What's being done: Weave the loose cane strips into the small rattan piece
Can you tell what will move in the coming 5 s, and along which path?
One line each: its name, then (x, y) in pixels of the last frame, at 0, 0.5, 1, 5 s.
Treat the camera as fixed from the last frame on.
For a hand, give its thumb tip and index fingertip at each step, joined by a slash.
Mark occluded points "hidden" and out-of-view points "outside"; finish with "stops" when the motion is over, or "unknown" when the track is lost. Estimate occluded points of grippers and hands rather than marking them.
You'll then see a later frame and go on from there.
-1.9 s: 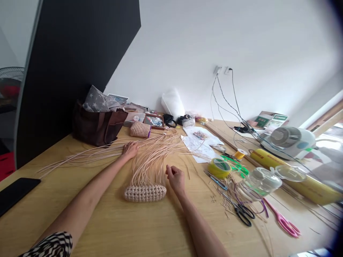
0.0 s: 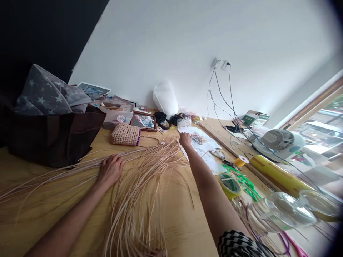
right hand: (183, 138)/(180, 136) (183, 141)/(183, 141) (187, 134)/(185, 136) (337, 240)/outside

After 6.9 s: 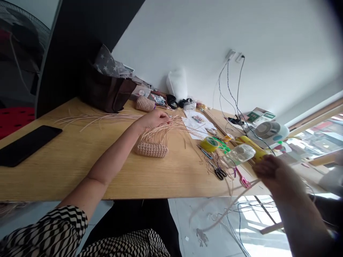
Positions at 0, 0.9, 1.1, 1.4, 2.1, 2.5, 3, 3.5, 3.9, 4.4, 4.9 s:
long pale cane strip: (236, 200) (201, 171) (202, 177) (198, 176) (196, 181) (196, 182) (187, 178) (187, 177) (186, 178) (187, 181) (184, 181)
left hand: (170, 120)/(169, 124) (173, 132)/(172, 135) (167, 120)/(166, 124) (164, 111)/(164, 117) (174, 123)/(175, 125) (174, 122)/(173, 125) (178, 129)/(174, 132) (179, 134)/(175, 137) (188, 131)/(183, 138) (182, 131)/(178, 136) (171, 131)/(168, 135)
right hand: (260, 151)/(264, 162) (188, 137)/(186, 143) (192, 137)/(190, 144) (192, 140)/(189, 145) (187, 137)/(183, 143) (186, 138)/(181, 144) (188, 134)/(185, 137) (190, 130)/(187, 132) (183, 133)/(186, 135) (180, 140)/(176, 142) (171, 138)/(167, 140)

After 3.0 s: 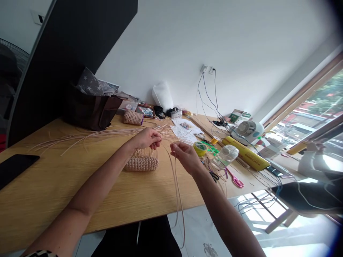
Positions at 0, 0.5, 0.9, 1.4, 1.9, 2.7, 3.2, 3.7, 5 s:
small woven rattan piece with long spokes: (141, 164) (141, 164) (141, 164) (141, 164) (141, 164) (144, 169) (144, 172) (147, 172) (153, 172)
long pale cane strip: (178, 189) (177, 189) (177, 189) (178, 193) (176, 193) (176, 202) (178, 221) (178, 227) hidden
left hand: (164, 140)/(161, 143) (166, 145)/(163, 149) (173, 141)/(169, 149) (168, 141)/(165, 147) (158, 143)/(156, 147) (142, 169)/(140, 167) (144, 168)/(145, 169) (147, 169)/(145, 174) (157, 169)/(157, 169)
right hand: (173, 145)/(171, 147) (174, 141)/(173, 143) (168, 145)/(172, 145) (167, 151)/(164, 153) (158, 151)/(155, 152) (153, 158)/(151, 160) (158, 165)/(154, 166) (159, 165)/(155, 165) (169, 161)/(164, 161)

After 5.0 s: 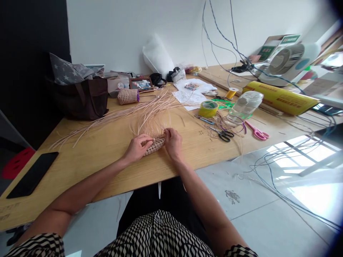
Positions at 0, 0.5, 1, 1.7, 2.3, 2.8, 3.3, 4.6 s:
long pale cane strip: hidden hidden (179, 175) (179, 170) (175, 168) (170, 140) (177, 166) hidden
left hand: (154, 141)/(155, 142) (158, 145)/(158, 145) (156, 144)/(158, 144) (150, 150)/(158, 148) (151, 144)/(150, 143) (153, 147)/(155, 148) (151, 145)/(152, 143) (152, 143)/(153, 148)
right hand: (167, 131)/(163, 132) (166, 131)/(162, 132) (162, 142)/(160, 145) (150, 137)/(153, 140) (144, 135)/(148, 137) (161, 77)/(152, 88) (219, 175)/(204, 168) (159, 138)/(155, 140)

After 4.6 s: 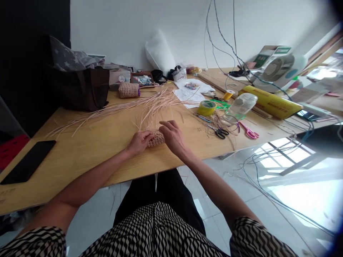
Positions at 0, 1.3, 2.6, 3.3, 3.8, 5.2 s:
long pale cane strip: hidden (156, 174) (159, 193) (161, 193) (161, 193) (155, 171)
left hand: (155, 135)/(154, 140) (157, 138)/(155, 139) (159, 142)/(157, 144) (159, 143)/(157, 144) (159, 144)/(162, 140) (159, 143)/(158, 144)
right hand: (161, 130)/(157, 133) (155, 146)/(151, 148) (166, 141)/(163, 143) (163, 142)/(164, 148) (162, 144)/(161, 148) (153, 150)/(153, 155)

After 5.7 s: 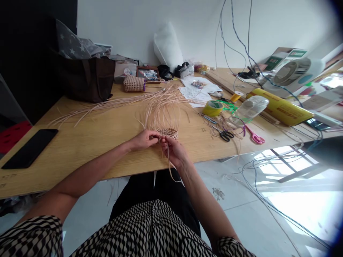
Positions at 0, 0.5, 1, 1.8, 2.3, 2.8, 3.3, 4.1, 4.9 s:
long pale cane strip: (170, 168) (177, 158) (172, 151) (182, 157) (187, 157) (192, 158) (191, 156) (188, 165) (183, 163)
left hand: (162, 141)/(166, 140) (163, 141)/(161, 141) (162, 141)/(161, 140) (162, 141)/(163, 142) (162, 141)/(164, 136) (164, 140)/(165, 137) (162, 140)/(163, 136) (162, 142)/(161, 134) (163, 140)/(161, 132)
right hand: (164, 136)/(163, 137) (182, 137)/(180, 136) (164, 147)/(162, 149) (161, 142)/(161, 139) (161, 140)/(161, 137) (161, 137)/(164, 137) (160, 134)/(160, 136) (159, 136)/(162, 139) (161, 134)/(159, 134)

